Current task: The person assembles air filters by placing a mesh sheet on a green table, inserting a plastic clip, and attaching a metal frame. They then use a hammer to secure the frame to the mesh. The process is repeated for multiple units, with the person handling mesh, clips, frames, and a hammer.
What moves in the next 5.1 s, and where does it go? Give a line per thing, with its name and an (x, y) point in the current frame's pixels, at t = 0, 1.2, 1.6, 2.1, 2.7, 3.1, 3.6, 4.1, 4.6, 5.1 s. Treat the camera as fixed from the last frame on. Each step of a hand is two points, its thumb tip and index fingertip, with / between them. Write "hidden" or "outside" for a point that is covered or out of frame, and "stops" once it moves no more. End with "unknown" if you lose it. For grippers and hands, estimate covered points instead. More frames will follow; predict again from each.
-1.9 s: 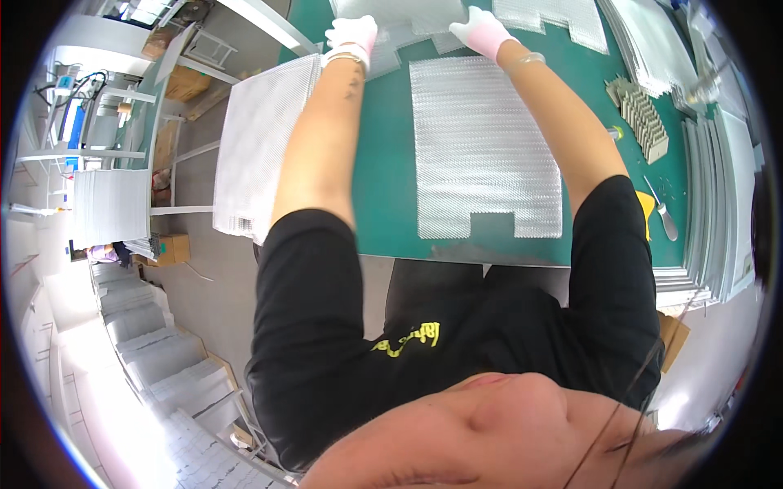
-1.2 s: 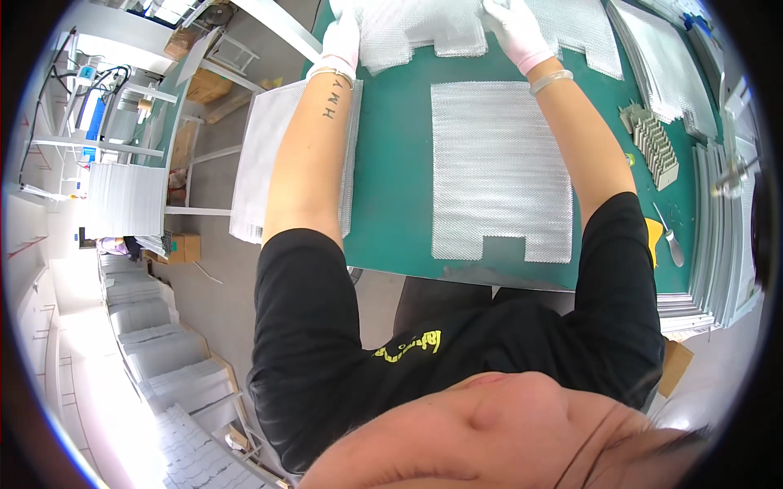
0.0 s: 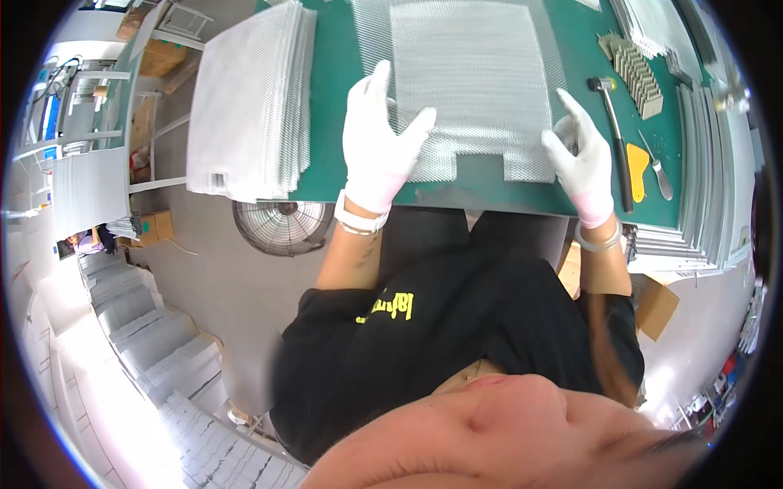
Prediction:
notched silver mesh sheet stack: (470, 88) (470, 88) (470, 88) (470, 88) (470, 88) (470, 88) (470, 88) (470, 89) (475, 88) (486, 123)
notched silver mesh sheet: (459, 76) (471, 88) (480, 86) (480, 86) (480, 86) (480, 86) hidden hidden hidden hidden
notched silver mesh sheet: hidden hidden hidden (647, 21) (635, 39) (444, 33) (474, 76) (469, 89) hidden hidden
left hand: (430, 115)/(385, 64) (436, 120)/(408, 79) (433, 121)/(419, 79) (427, 130)/(400, 80) (481, 143)/(480, 101) (418, 118)/(392, 73) (441, 134)/(406, 83) (441, 133)/(408, 87) (435, 125)/(413, 70) (464, 218)/(467, 197)
right hand: (546, 135)/(559, 90) (532, 140)/(542, 111) (612, 47)/(621, 42) (646, 18)/(660, 27) (669, 47)/(694, 44) (570, 139)/(611, 92) (540, 141)/(568, 97) (535, 138)/(548, 107) (586, 112)/(588, 97) (660, 120)/(663, 111)

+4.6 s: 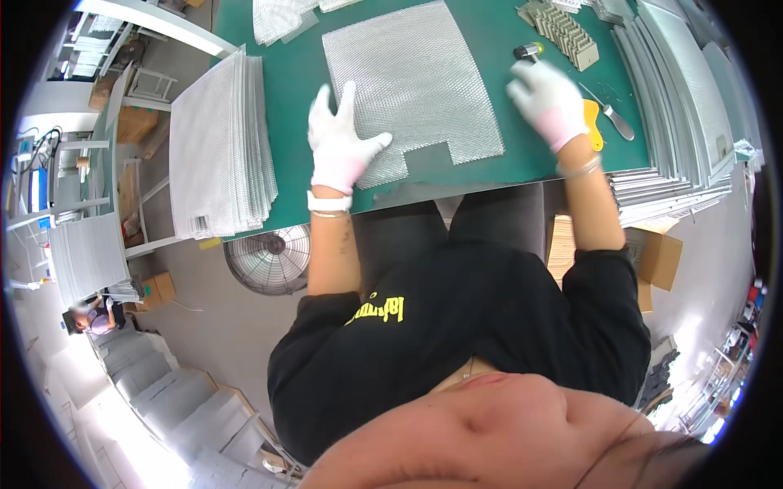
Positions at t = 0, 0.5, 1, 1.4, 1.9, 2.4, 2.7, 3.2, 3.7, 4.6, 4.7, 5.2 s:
notched silver mesh sheet stack: (412, 92) (420, 118) (424, 118) (425, 122) (424, 124) stops
gray-beige plastic clip: (586, 55) (586, 54) (453, 213) (453, 210) (453, 220) (456, 218) (447, 230) (464, 219) (455, 215) (447, 211) (445, 219) (444, 210)
left hand: (384, 135)/(353, 90) (426, 212)/(420, 190) (411, 201)/(428, 198) (416, 205)/(431, 202) (416, 206)/(434, 206) (409, 203)/(431, 204) (412, 204)/(429, 209) (418, 208)/(430, 208) (419, 206)/(433, 210) (442, 209)/(450, 217) (439, 209)/(449, 216) (431, 206)/(448, 204)
right hand: (523, 83)/(522, 69) (601, 68)/(601, 59) (462, 208)/(451, 207) (459, 206)/(455, 205) (458, 221)/(456, 216) (463, 218)/(458, 211) (456, 225)/(436, 211) (473, 221)/(457, 204) (465, 209)/(453, 202) (473, 195)/(468, 198) stops

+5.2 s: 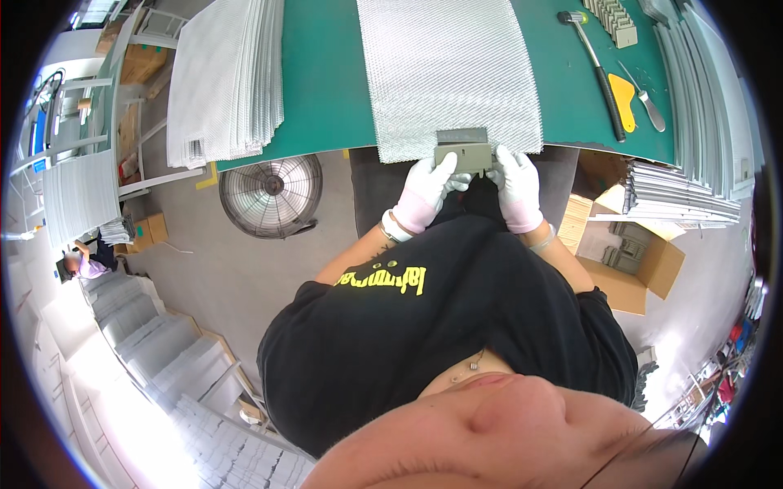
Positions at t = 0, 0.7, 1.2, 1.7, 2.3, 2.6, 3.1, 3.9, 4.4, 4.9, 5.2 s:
notched silver mesh sheet stack: (448, 66) (471, 96) (474, 100) (489, 68) (509, 62) (503, 30) (496, 26) (496, 26) (462, 57) (441, 9) (448, 5)
gray-beige plastic clip: (464, 159) (511, 186) (516, 182) (498, 134) (512, 130) (479, 89) (470, 76) (470, 76) (434, 125) (434, 55) (438, 48)
bent metal frame strip: hidden hidden hidden hidden (659, 221) (671, 223) (586, 189) (542, 186) (530, 187) stops
left hand: (449, 154)/(466, 155) (512, 145)/(521, 97) (514, 157)/(519, 108) (496, 112)/(518, 73) (481, 144)/(511, 124) (454, 102)/(479, 82) (501, 171)/(526, 159) (378, 100)/(359, 68) (486, 135)/(504, 132) (506, 60)/(518, 58) (519, 68)/(526, 64)
right hand: (500, 147)/(493, 152) (526, 169)/(512, 158) (525, 164)/(515, 160) (498, 169)/(496, 158) (604, 216)/(601, 214) (612, 217)/(609, 220) (591, 190)/(586, 191) (609, 42)/(592, 40) (535, 121)/(531, 107) (534, 125)/(531, 93) (535, 129)/(533, 98)

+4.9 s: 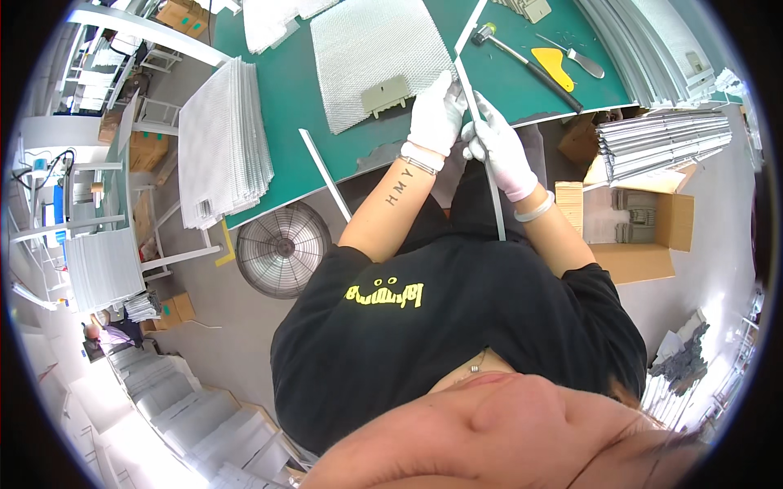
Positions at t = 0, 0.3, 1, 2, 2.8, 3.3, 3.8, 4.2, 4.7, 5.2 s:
left hand: (441, 77)/(451, 72) (452, 79)/(459, 74) (447, 76)/(452, 70) (465, 81)/(464, 74) (457, 80)/(457, 72) (465, 81)/(465, 71) (466, 80)/(465, 71) (435, 64)/(450, 62) (440, 66)/(451, 65) (454, 71)/(464, 73)

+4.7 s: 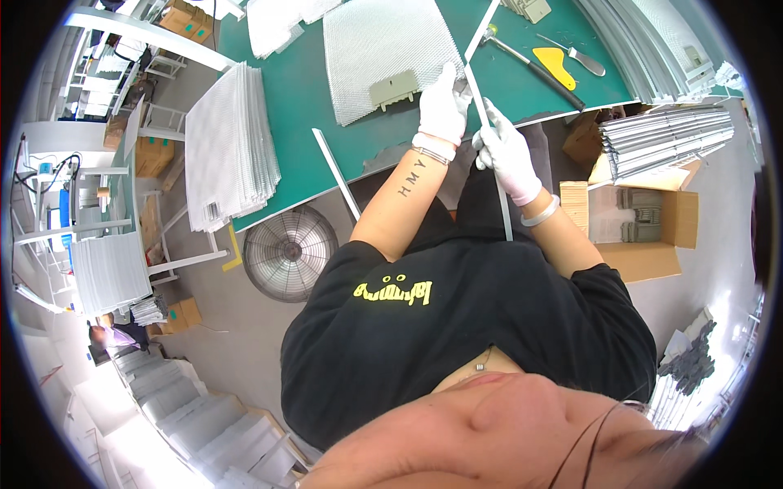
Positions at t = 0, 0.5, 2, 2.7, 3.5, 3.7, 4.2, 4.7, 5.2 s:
notched silver mesh sheet stack: (389, 53) (392, 54) (369, 32) outside outside outside outside (391, 32) (378, 29)
gray-beige plastic clip: (394, 88) (398, 91) (411, 114) outside (384, 16) (395, 42) (387, 42) (408, 90) (396, 76)
bent metal frame strip: (499, 180) (499, 174) (523, 175) (385, 101) (404, 91) (408, 93) (391, 84) (409, 95) (397, 81)
left hand: (443, 68)/(454, 66) (458, 72)/(467, 74) (321, 151)/(319, 125) (235, 66)/(218, 49) (309, 49)/(302, 42) (334, 70)/(322, 49) (280, 25)/(273, 43) (335, 93)/(322, 77) (307, 92)/(295, 58)
right hand: (484, 128)/(482, 105) (484, 121)/(481, 97) (491, 81)/(483, 76) outside outside (466, 22)/(457, 4) outside (476, 36)/(473, 20) (470, 4)/outside

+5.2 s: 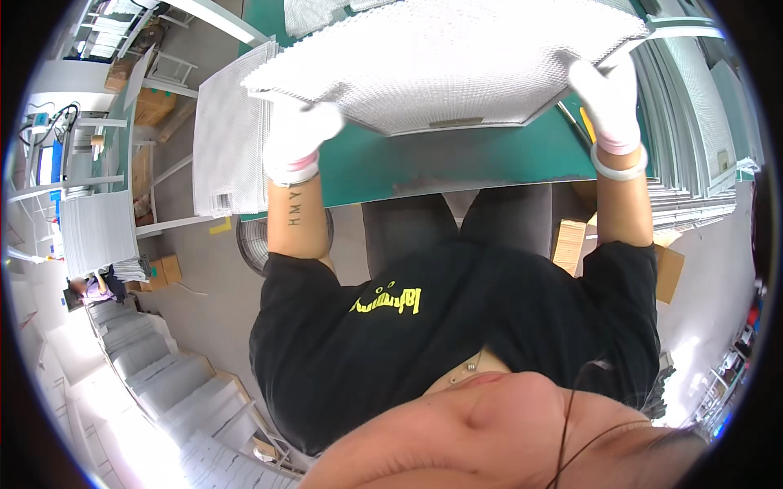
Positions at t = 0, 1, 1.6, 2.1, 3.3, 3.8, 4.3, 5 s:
notched silver mesh sheet stack: (450, 64) (477, 118) (493, 217) (490, 214) (493, 195) (497, 129) (473, 224) (452, 79)
gray-beige plastic clip: (456, 122) hidden (451, 124) (455, 121) (466, 109) (470, 100) (453, 129) (446, 112)
bent metal frame strip: (456, 128) (476, 106) (451, 112) (453, 111) (468, 101) (472, 99) (453, 119) (449, 115)
left hand: (356, 112)/(345, 64) (322, 160)/(333, 127) (412, 181)/(430, 152) (404, 102)/(420, 100) (385, 160)/(428, 142) (379, 182)/(379, 155) (400, 179)/(415, 150) (320, 80)/(326, 61)
right hand: (551, 69)/(550, 35) (627, 128)/(607, 101) (605, 243)/(611, 229) (607, 244)/(609, 236) (620, 212)/(610, 183) (638, 137)/(612, 135) (589, 254)/(597, 236) (614, 87)/(598, 64)

